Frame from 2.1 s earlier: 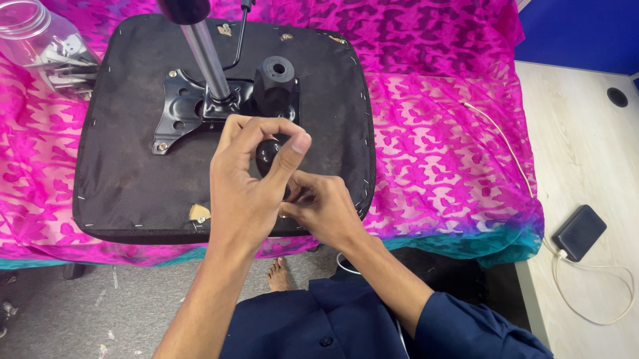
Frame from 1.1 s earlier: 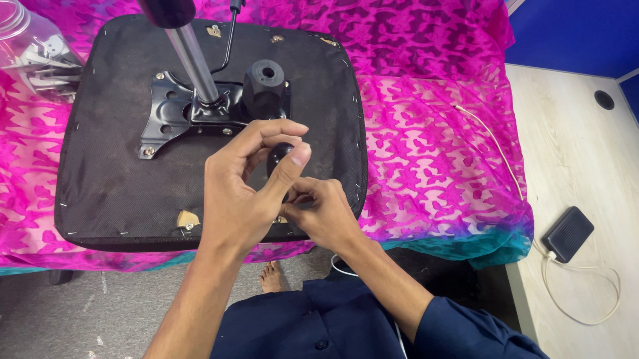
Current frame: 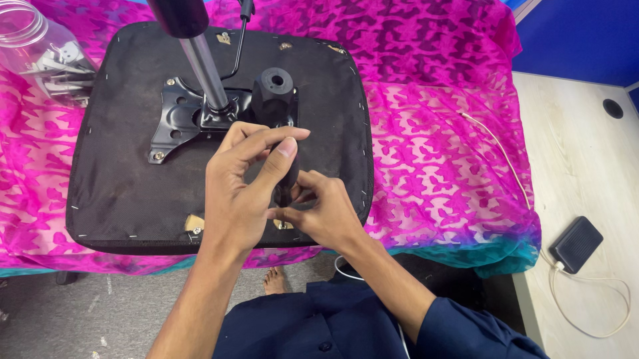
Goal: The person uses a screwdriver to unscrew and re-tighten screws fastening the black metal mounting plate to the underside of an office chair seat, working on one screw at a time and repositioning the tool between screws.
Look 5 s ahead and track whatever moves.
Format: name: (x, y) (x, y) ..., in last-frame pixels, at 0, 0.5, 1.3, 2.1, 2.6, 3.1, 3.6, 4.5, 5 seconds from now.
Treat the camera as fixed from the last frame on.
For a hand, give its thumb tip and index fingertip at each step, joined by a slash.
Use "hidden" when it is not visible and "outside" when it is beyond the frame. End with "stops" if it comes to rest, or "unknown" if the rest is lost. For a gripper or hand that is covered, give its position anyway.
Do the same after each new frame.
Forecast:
black-handled screwdriver: (285, 182) (288, 175) (284, 170) (298, 166) (290, 172) (279, 168) (283, 170) (293, 174) (309, 176)
left hand: (291, 145)/(301, 133) (322, 169)/(310, 147) (327, 166)/(309, 135) (320, 164)/(312, 125) (318, 164)/(310, 138) (294, 153)/(288, 130) (313, 153)/(297, 136) (303, 143)/(312, 130) (340, 178)/(317, 152)
right hand: (267, 214)/(296, 203) (277, 202)/(288, 196) (277, 202)/(290, 186) (281, 195)/(285, 176) (287, 204)/(283, 174) (277, 195)/(279, 174) (277, 190)/(291, 158) (280, 195)/(275, 156) (293, 200)/(291, 173)

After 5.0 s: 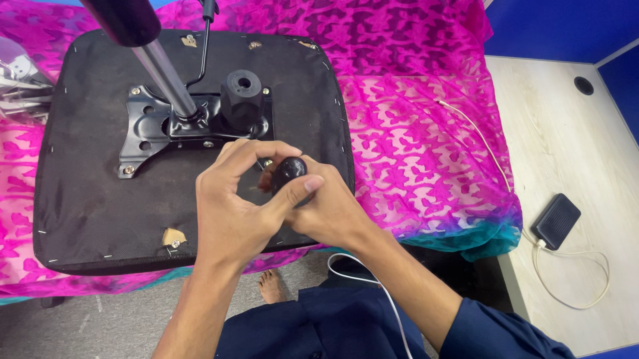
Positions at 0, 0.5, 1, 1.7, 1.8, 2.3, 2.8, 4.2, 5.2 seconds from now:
black-handled screwdriver: (287, 182) (280, 185) (264, 173) (262, 177) (251, 172) (249, 174) (270, 181) (264, 184) (277, 188)
left hand: (317, 183)/(292, 157) (316, 185)/(297, 155) (291, 162)/(276, 143) (295, 167)/(276, 144) (278, 157)/(262, 136) (274, 162)/(255, 141) (300, 175)/(288, 149) (299, 178)/(283, 157) (283, 166)/(289, 159)
right hand: (272, 208)/(269, 179) (271, 195)/(279, 176) (260, 199)/(258, 156) (259, 206)/(267, 192) (255, 212)/(250, 180) (245, 209)/(244, 182) (259, 202)/(260, 191) (268, 212)/(265, 172) (259, 208)/(269, 176)

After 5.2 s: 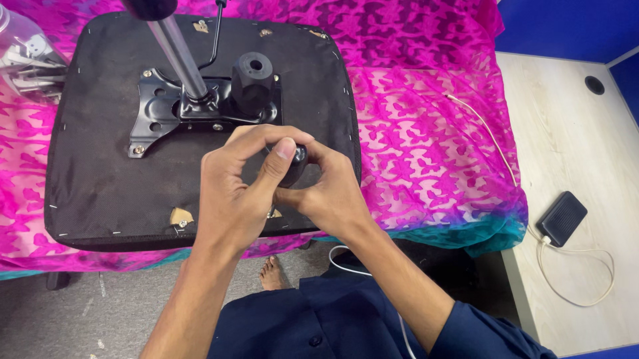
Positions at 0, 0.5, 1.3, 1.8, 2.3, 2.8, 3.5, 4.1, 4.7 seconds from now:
black-handled screwdriver: (288, 172) (276, 169) (270, 167) (276, 166) (273, 167) (274, 171) (271, 168) (290, 167) (337, 149)
left hand: (296, 147)/(301, 142) (299, 147)/(301, 131) (310, 163)/(294, 124) (312, 170)/(294, 133) (296, 154)/(293, 129) (272, 144)/(291, 136) (299, 158)/(295, 137) (290, 154)/(290, 116) (245, 139)/(255, 128)
right hand: (268, 191)/(278, 160) (269, 193)/(268, 161) (265, 189)/(279, 163) (269, 188)/(272, 162) (267, 189)/(268, 151) (266, 200)/(272, 167) (268, 202)/(268, 184) (271, 188)/(273, 149) (320, 149)/(324, 142)

